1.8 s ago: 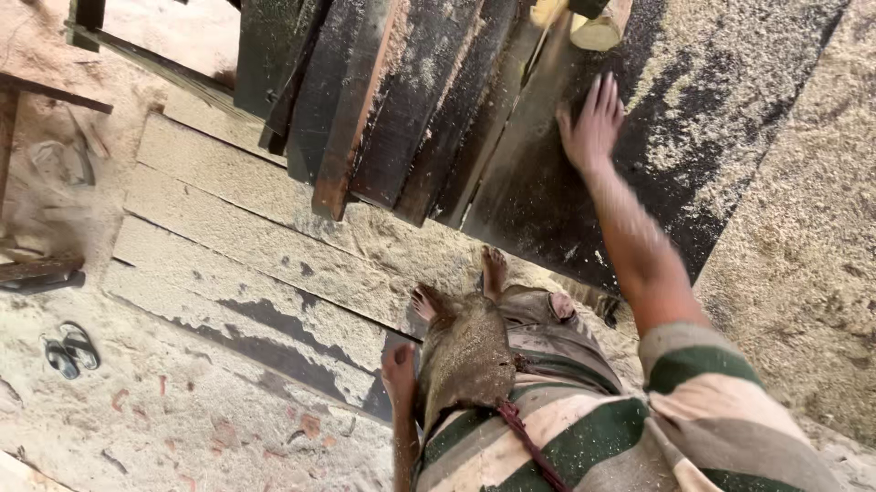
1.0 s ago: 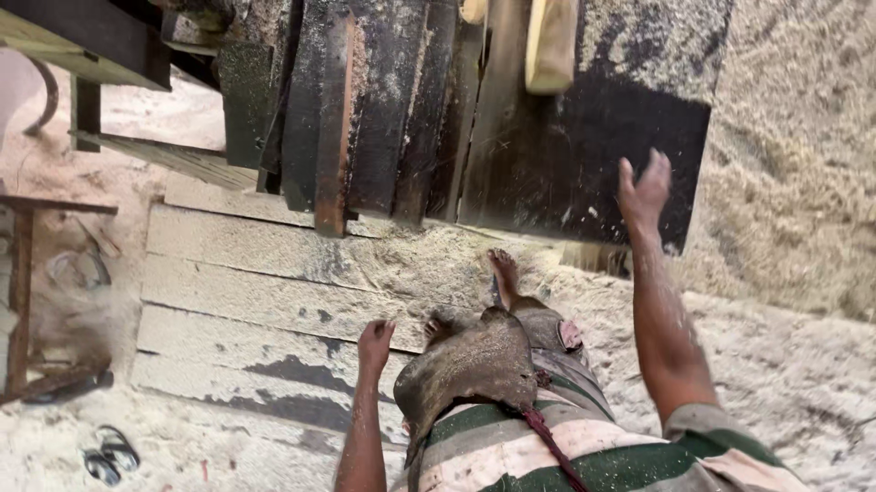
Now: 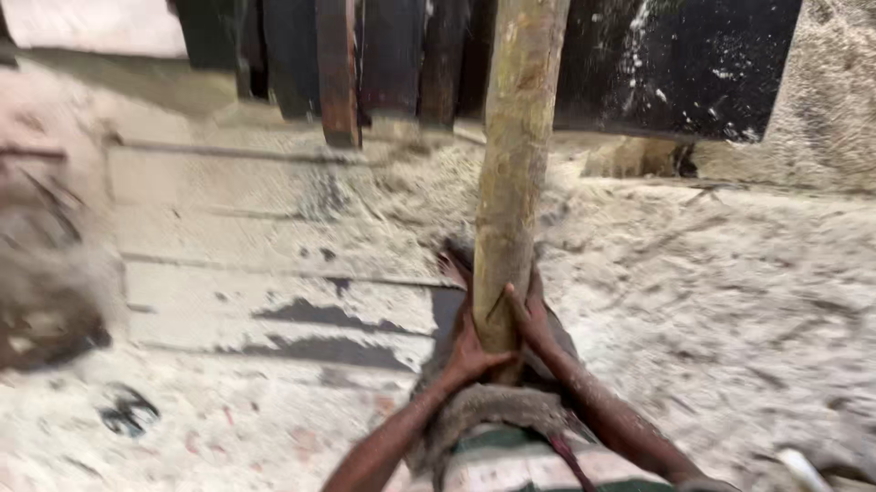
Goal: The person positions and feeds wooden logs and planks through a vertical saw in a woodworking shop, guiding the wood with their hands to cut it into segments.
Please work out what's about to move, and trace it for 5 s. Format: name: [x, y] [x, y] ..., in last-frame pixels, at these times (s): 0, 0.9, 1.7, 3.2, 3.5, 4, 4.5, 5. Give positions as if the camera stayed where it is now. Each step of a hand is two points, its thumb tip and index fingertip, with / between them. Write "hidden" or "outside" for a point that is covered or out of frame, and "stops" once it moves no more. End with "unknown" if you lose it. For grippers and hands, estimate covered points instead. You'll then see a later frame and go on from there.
slim pale wooden log: [517, 178] [534, 122] [512, 47] hidden outside outside [542, 179] [480, 204]
left hand: [515, 349]/[480, 292] [517, 294]/[471, 238] [524, 136]/[468, 86] [441, 270]/[428, 263] [449, 338]/[440, 335] [410, 349]/[397, 340] [495, 311]/[472, 286] [453, 345]/[447, 327]
right hand: [508, 285]/[536, 258] [519, 224]/[542, 196] [523, 54]/[553, 31] outside [569, 146]/[598, 111] [592, 118]/[606, 100] [497, 228]/[560, 192] [443, 277]/[489, 241]

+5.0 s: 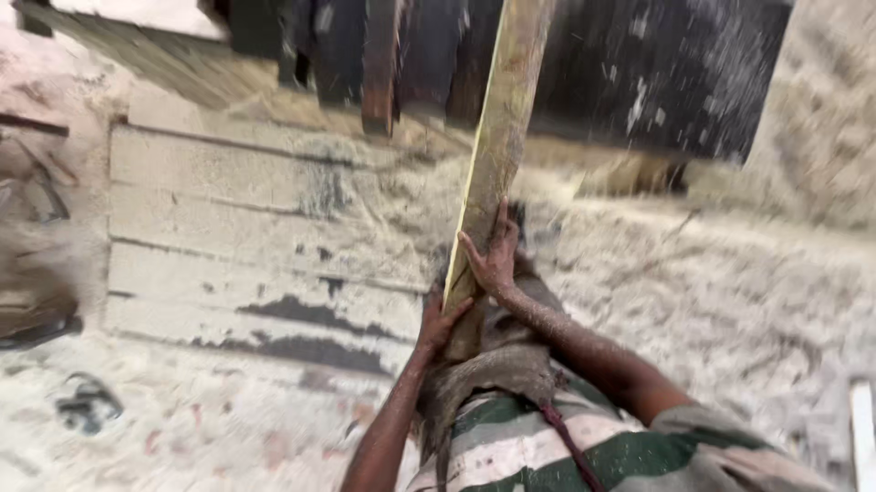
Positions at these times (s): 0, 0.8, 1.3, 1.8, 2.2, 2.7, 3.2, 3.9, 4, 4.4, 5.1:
slim pale wooden log: [500, 150] [486, 23] outside [493, 10] outside hidden hidden hidden hidden hidden hidden
left hand: [468, 303]/[462, 289] [484, 212]/[435, 152] [498, 179]/[447, 101] [449, 141]/[451, 107] [461, 59]/[455, 24] [444, 214]/[440, 197] [429, 301]/[416, 294] [431, 288]/[418, 289] [419, 287]/[408, 289] [428, 281]/[424, 273] [385, 313]/[377, 325]
right hand: [460, 233]/[506, 196] [447, 149]/[491, 124] [474, 94]/[492, 76] [500, 110]/[494, 109] [568, 119]/[566, 101] [597, 187]/[619, 172] [616, 200]/[637, 190] [592, 261]/[590, 261] [595, 268]/[590, 272] [585, 314]/[578, 329] [563, 315]/[560, 325]

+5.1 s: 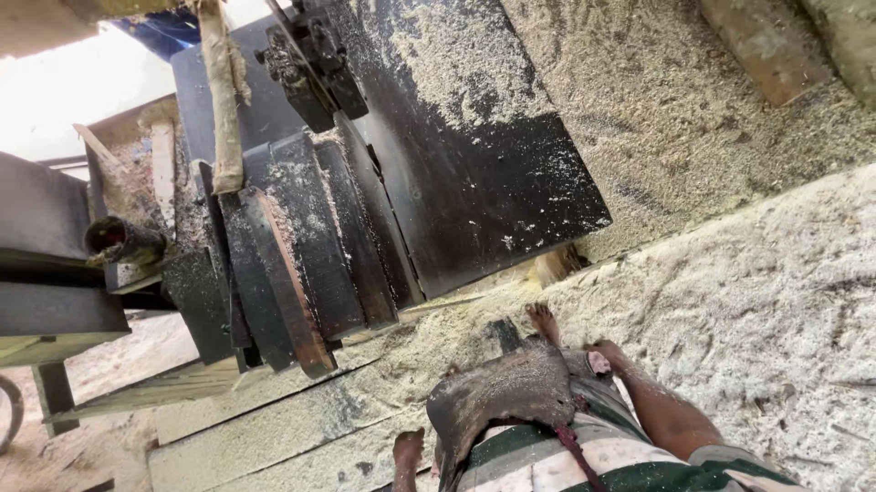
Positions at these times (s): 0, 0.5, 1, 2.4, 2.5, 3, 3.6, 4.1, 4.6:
thick bark-covered log with orange marks: hidden [683, 81] [683, 81] [453, 115] [458, 117] [469, 112] [474, 183] [471, 265] [444, 279]
left hand: [427, 420]/[427, 435] [443, 385]/[445, 385] [436, 390]/[436, 392] [469, 156]/[430, 168] [471, 150]/[427, 166] [478, 146]/[432, 153] [500, 290]/[444, 279] [439, 359]/[447, 348] [408, 367]/[437, 350]
right hand: [570, 336]/[579, 347] [591, 298]/[590, 305] [737, 160]/[731, 173] [501, 123]/[524, 111] [518, 103]/[521, 111] [513, 99]/[511, 105] [543, 242]/[548, 242] [506, 302]/[507, 300] [487, 308]/[489, 304]

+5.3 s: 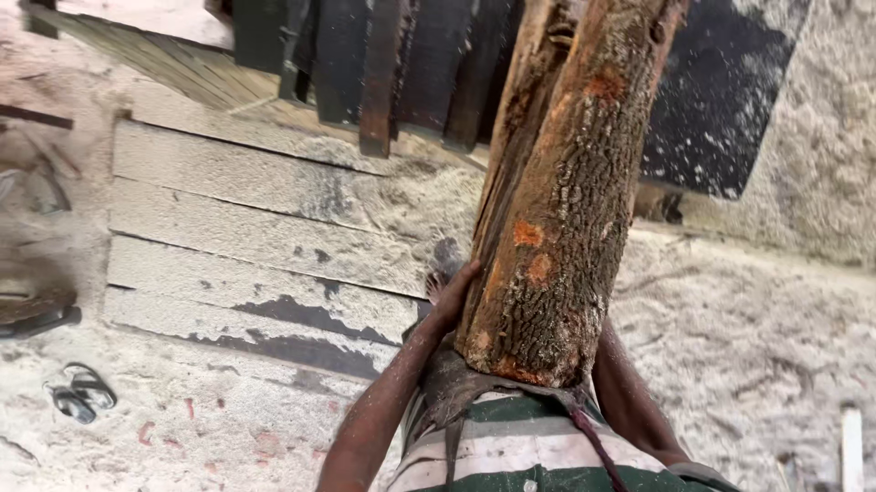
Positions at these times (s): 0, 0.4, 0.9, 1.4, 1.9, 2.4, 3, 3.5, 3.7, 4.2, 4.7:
thick bark-covered log with orange marks: [564, 191] [569, 195] [570, 185] [558, 179] [544, 183] [557, 173] [597, 140] [563, 168] [572, 187] [562, 153] [572, 148]
long dark guide bar: [476, 75] [476, 75] [472, 137] [424, 102] [410, 53] stops
left hand: [476, 263]/[481, 259] [456, 191]/[459, 205] [454, 260]/[449, 241] [428, 220]/[409, 222] [540, 276]/[464, 208] [558, 263]/[467, 196] [495, 233]/[499, 222] [465, 240]/[486, 229] [469, 251]/[496, 253] [476, 240]/[489, 234] [487, 234]/[499, 224]
right hand: [590, 250]/[568, 242] [588, 244]/[564, 238] [588, 238]/[562, 234] [576, 227]/[551, 223] [555, 226]/[529, 222] [560, 192]/[534, 191] [612, 188]/[588, 188] [621, 231]/[590, 244] [616, 232]/[581, 241] [601, 223]/[562, 223] [624, 226]/[584, 215]

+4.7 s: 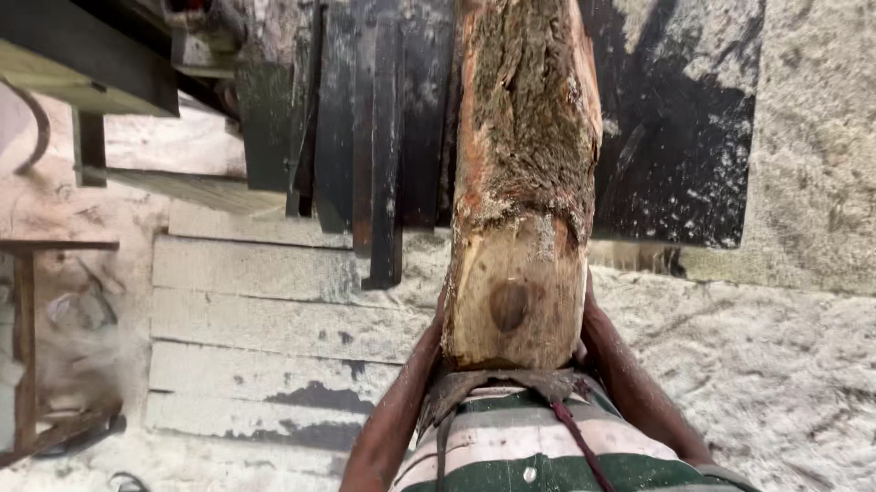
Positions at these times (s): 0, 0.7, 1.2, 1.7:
thick bark-covered log with orange marks: [523, 184] [523, 158] [524, 138] [521, 118]
left hand: [461, 272]/[475, 263] [452, 245]/[473, 242] [433, 244]/[452, 244] [450, 190]/[439, 180]
right hand: [581, 244]/[550, 242] [581, 247]/[573, 230] [575, 234]/[593, 210] [576, 183]/[590, 163]

